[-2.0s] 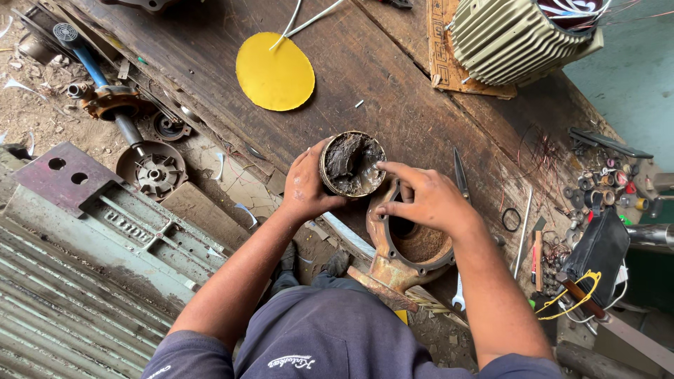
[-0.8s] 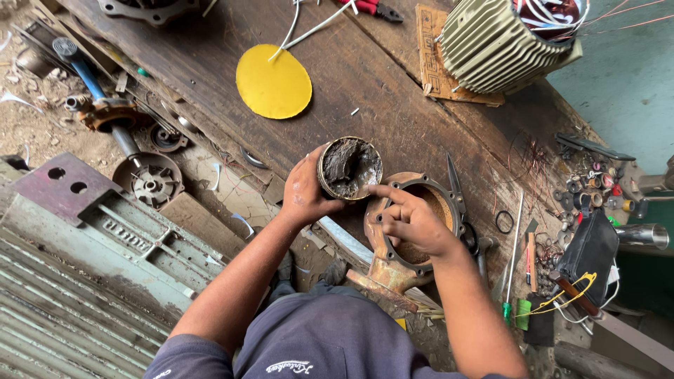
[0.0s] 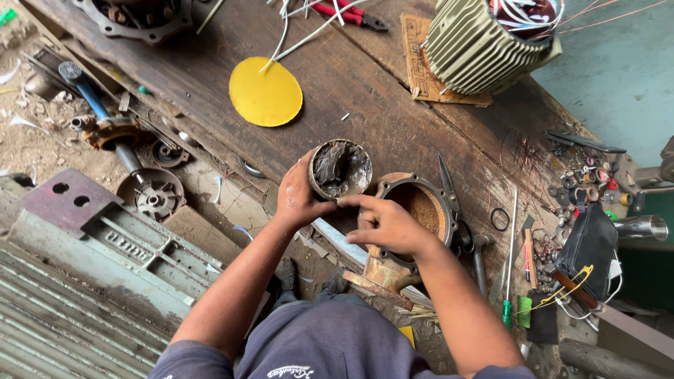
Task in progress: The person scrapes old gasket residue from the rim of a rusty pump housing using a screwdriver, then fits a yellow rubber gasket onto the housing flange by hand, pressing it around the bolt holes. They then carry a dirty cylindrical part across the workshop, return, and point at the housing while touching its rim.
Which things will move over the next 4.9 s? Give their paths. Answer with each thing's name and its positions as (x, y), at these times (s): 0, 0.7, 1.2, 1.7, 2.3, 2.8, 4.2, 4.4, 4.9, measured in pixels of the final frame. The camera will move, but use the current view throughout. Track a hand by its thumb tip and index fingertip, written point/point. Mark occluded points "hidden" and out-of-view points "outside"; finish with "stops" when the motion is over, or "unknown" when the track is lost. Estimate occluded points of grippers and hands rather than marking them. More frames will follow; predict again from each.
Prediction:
open tub of dark grease: (340, 171) (315, 143) stops
left hand: (346, 197)/(322, 134) (323, 220)/(289, 182) (345, 243)/(346, 240) (360, 237)/(349, 223) (358, 234)/(346, 223) (359, 232)/(345, 221) (370, 242)/(366, 229) stops
right hand: (353, 236)/(347, 199) (473, 266)/(436, 220) (443, 284)/(421, 231) (428, 273)/(415, 219) (428, 277)/(410, 224) (406, 290)/(398, 231) (388, 299)/(403, 255) (386, 297)/(404, 250) (380, 302)/(398, 253)

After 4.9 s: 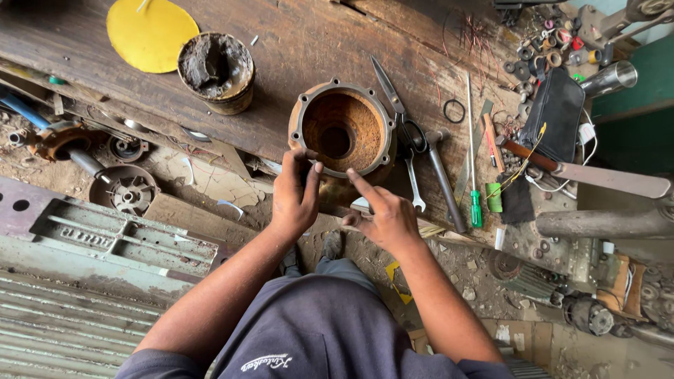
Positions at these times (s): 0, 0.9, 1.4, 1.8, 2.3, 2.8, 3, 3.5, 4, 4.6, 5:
right hand: (344, 223)/(354, 171) (357, 224)/(359, 173) (366, 215)/(356, 173) (361, 220)/(347, 177) (365, 220)/(358, 173) (365, 206)/(371, 170) (370, 214)/(365, 174) (387, 204)/(385, 161) (384, 201)/(384, 157) (370, 204)/(375, 160) (363, 214)/(363, 170)

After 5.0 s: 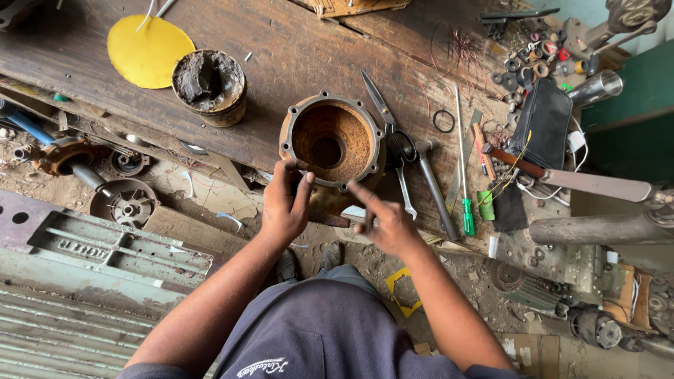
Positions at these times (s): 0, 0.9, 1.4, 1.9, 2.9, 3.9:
rusty pump housing: (332, 147) (325, 144) (323, 142) (319, 140) stops
left hand: (309, 176)/(301, 167) (259, 137)/(267, 135) (265, 153)/(234, 136) (261, 156)/(234, 141) (256, 159)/(232, 144) (256, 158)/(232, 143)
right hand: (356, 223)/(356, 180) (384, 215)/(391, 176) (371, 204)/(372, 150) (369, 181)/(363, 127) (378, 168)/(359, 126) (387, 176)/(358, 139)

